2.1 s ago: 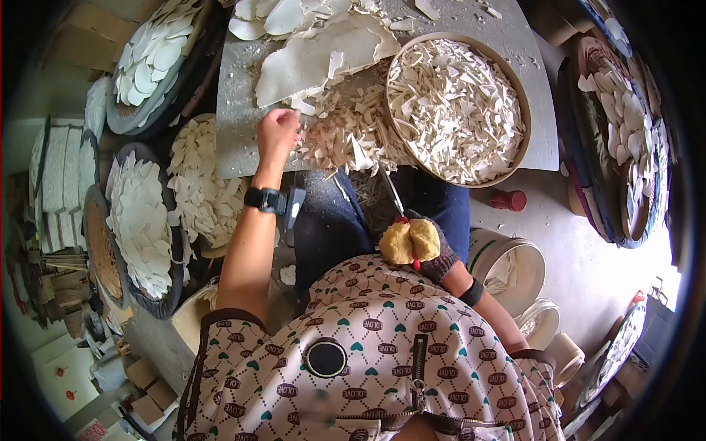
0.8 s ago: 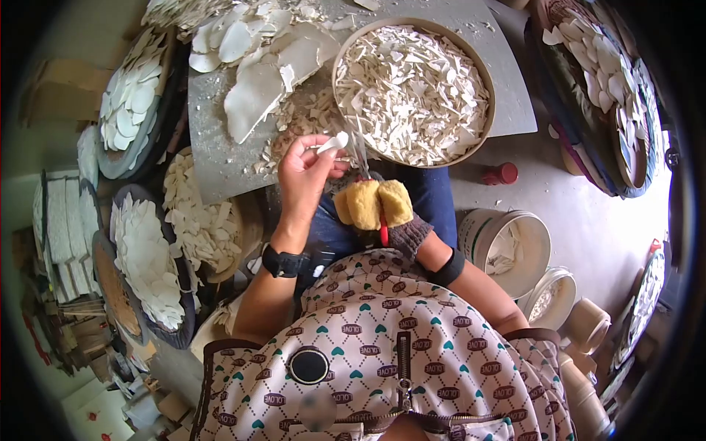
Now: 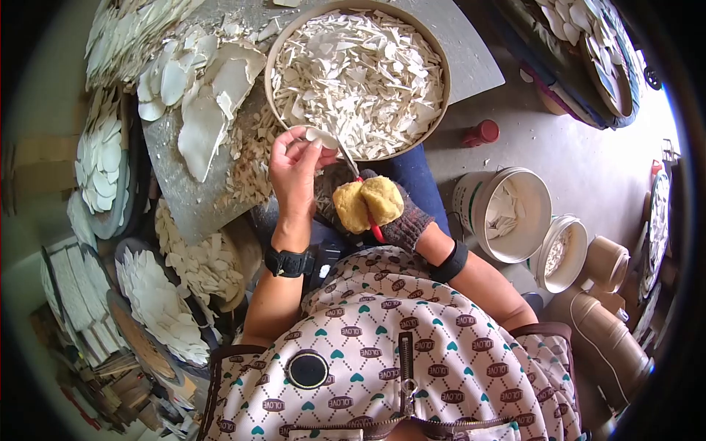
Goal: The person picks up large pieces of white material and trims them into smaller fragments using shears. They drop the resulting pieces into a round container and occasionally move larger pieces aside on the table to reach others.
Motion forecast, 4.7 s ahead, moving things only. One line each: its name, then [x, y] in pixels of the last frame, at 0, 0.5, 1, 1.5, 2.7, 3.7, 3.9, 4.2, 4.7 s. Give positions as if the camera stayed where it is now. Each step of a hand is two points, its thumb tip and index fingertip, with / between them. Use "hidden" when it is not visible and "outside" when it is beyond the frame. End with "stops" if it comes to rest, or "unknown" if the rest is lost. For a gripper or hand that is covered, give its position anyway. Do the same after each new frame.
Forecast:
shears with padded yellow and red handles: [359, 181] [362, 180] [327, 205] [327, 220] [328, 217] [380, 235] [376, 240] [349, 233] [321, 223]
small angular white chip: [225, 104] [225, 104] [225, 104] [226, 96] [185, 228] hidden hidden hidden hidden
left hand: [315, 139]/[310, 129] [321, 133]/[315, 123] [143, 241]/[131, 234] [229, 103]/[218, 103] [183, 233]/[179, 223] [415, 94]/[408, 95] [385, 114]/[383, 116] [236, 161]/[234, 152] [196, 135]/[171, 123]
right hand: [351, 211]/[347, 194] [354, 210]/[356, 202] [338, 210]/[332, 205] [329, 244]/[331, 230] [336, 224]/[327, 220] [378, 238]/[369, 241] [363, 250]/[357, 237] [344, 230]/[338, 227] [322, 225]/[315, 229]

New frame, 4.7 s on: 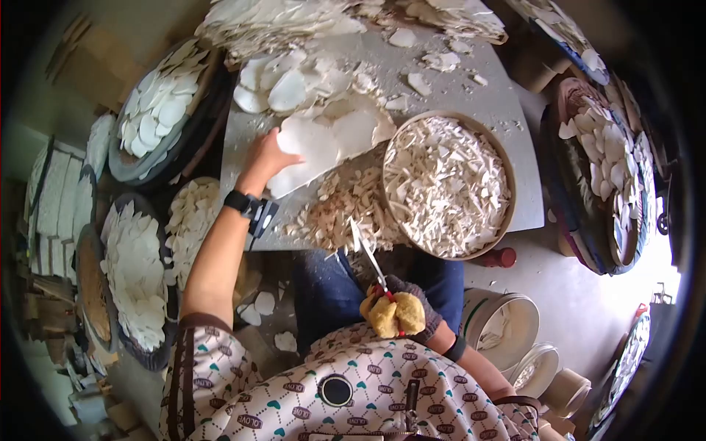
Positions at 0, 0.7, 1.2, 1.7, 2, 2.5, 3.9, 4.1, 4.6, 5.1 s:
shears with padded yellow and red handles: [386, 291] [401, 281] [392, 271] [385, 270] [383, 275] [380, 279] [381, 273] [383, 277] [378, 263] [372, 262]
large white slice with a brown spot: [302, 152] [326, 168] [346, 215] [344, 217] [355, 223] [360, 220] [375, 217] [354, 174] [364, 205] [368, 205]
left hand: [298, 157]/[277, 130] [281, 186]/[298, 176] [315, 225]/[310, 196] [330, 241]/[317, 213] [330, 239]/[325, 203] [337, 230]/[326, 193] [345, 224]/[348, 201] [320, 197]/[321, 180] [343, 218]/[352, 221] [345, 217]/[350, 219]
right hand: [386, 292]/[379, 294] [404, 281]/[397, 282] [400, 275]/[388, 272] [401, 279]/[386, 274] [391, 283]/[377, 280] [396, 289]/[381, 285] [393, 287]/[379, 283] [390, 277]/[380, 275] [386, 275]/[371, 268] [386, 275]/[374, 269]

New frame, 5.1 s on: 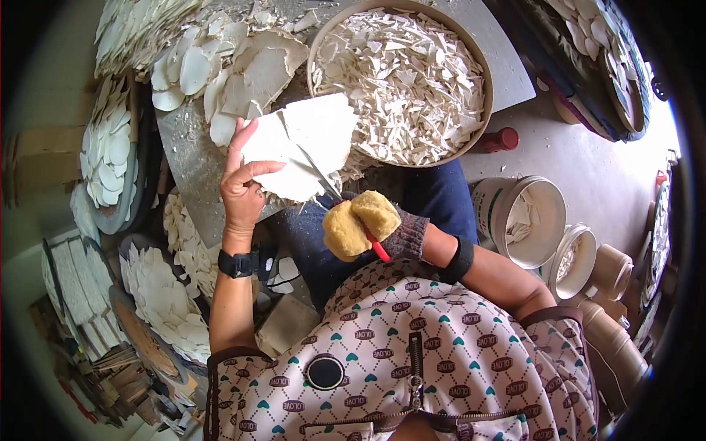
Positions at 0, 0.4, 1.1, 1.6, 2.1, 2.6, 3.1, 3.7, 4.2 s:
shears with padded yellow and red handles: [341, 202] [340, 201] [352, 212] [357, 192] [355, 193] [347, 200] [345, 204] [346, 206] [349, 208]
large white slice with a brown spot: [300, 146] [273, 166] [273, 173] [306, 194] [287, 186] [278, 185] [281, 176] [288, 184] [294, 189]
left hand: [281, 170]/[284, 171] [258, 165]/[260, 154] [280, 198]/[270, 178] [298, 218]/[288, 190] [282, 208]/[263, 183] [265, 204]/[242, 183] [272, 186]/[245, 171] [282, 188]/[262, 164] [289, 191]/[274, 161]
right hand: [362, 210]/[346, 209] [355, 216]/[341, 213] [364, 214]/[350, 216] [357, 216]/[347, 214] [353, 233]/[348, 218] [354, 225]/[343, 217] [348, 244]/[343, 225] stops

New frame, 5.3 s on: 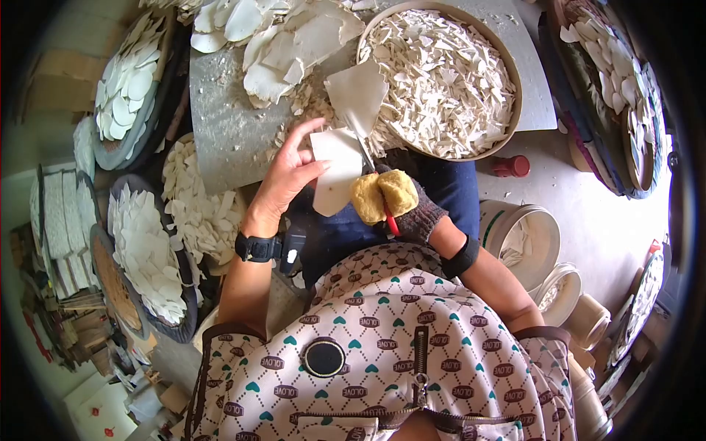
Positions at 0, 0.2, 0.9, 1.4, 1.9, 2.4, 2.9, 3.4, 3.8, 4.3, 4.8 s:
shears with padded yellow and red handles: [374, 172] [377, 173] [370, 195] [392, 205] [380, 219] [384, 200] [386, 168] [374, 172] [372, 172] [376, 171] [375, 176]
large white slice with a brown spot: [335, 168] [330, 156] [585, 71] hidden hidden hidden hidden hidden hidden hidden hidden
squarish white slice piece: [356, 95] [356, 95] [356, 95] [356, 95] [351, 88] [289, 108] [334, 149] [314, 135] [312, 131] [319, 128] [338, 119]
left hand: [329, 161]/[324, 128] [322, 157]/[316, 130] [568, 71]/[575, 27] [319, 36]/[329, 22] [362, 124]/[344, 104] [269, 126]/[268, 113] [314, 154]/[309, 130] [312, 151]/[278, 125] [317, 148]/[284, 121] [320, 149]/[293, 114] [316, 134]/[304, 114]
right hand: [368, 198]/[363, 194] [369, 208]/[366, 195] [373, 210]/[373, 211] [395, 217]/[386, 213] [381, 224]/[374, 226] [387, 200]/[378, 200] [392, 181]/[378, 177] [372, 196]/[365, 187] [364, 203]/[362, 189] [370, 202]/[365, 191] [381, 197]/[369, 195]

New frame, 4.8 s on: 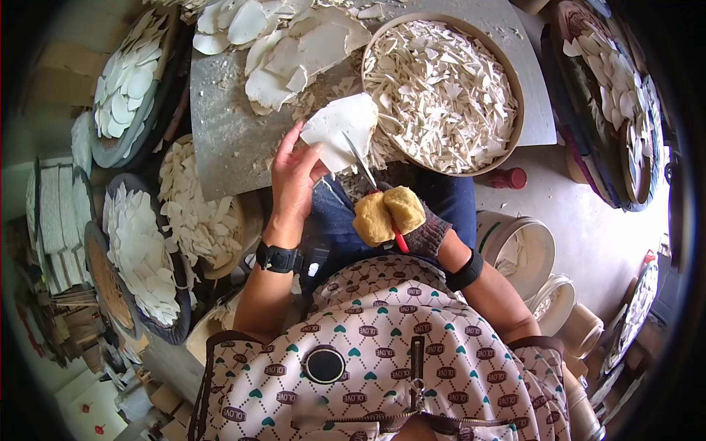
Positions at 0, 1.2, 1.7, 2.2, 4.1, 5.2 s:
shears with padded yellow and red handles: [376, 191] [360, 182] [358, 174] [353, 181] [323, 285] [312, 190]
squarish white slice piece: [341, 130] [333, 134] [321, 154] [314, 157] hidden hidden
triangular white offcut: hidden hidden [354, 124] [354, 124] hidden [261, 142]
left hand: [319, 146]/[307, 124] [310, 146]/[299, 127] [312, 153]/[304, 133] [308, 158]/[311, 143] [188, 266]/[184, 255] [255, 145]/[258, 136]
right hand: [382, 212]/[370, 209] [357, 222]/[352, 211] [354, 213]/[351, 201] [349, 225]/[344, 210] [331, 293]/[324, 283] [327, 202]/[312, 195]

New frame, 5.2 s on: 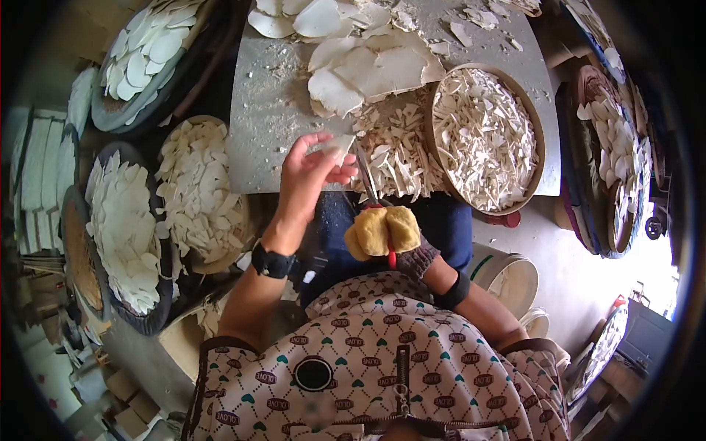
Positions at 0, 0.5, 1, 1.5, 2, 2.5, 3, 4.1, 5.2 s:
shears with padded yellow and red handles: [376, 206] [423, 216] [464, 223] [455, 220] [441, 236] [420, 229] [409, 229] [428, 237] [470, 220]
triangular white offcut: [338, 148] [412, 174] [450, 177] [448, 175] hidden hidden hidden hidden hidden
white slice with a brown edge: [334, 89] [334, 89] [334, 89] [334, 89] [334, 89] [366, 64] [360, 68] [363, 156] [358, 198]
left hand: [337, 150]/[335, 140] [416, 182]/[409, 163] [454, 177]/[451, 164] [449, 176]/[446, 164] [210, 153]/[195, 133] [350, 65]/[346, 46] [339, 75]/[336, 61] [337, 180]/[346, 172] [346, 220]/[345, 180]
right hand: [390, 220]/[374, 211] [422, 225]/[412, 221] [466, 234]/[457, 224] [441, 247]/[442, 231] [433, 260]/[432, 252] [410, 239]/[409, 235] [404, 241]/[402, 240] [429, 254]/[426, 243] [463, 240]/[448, 229]

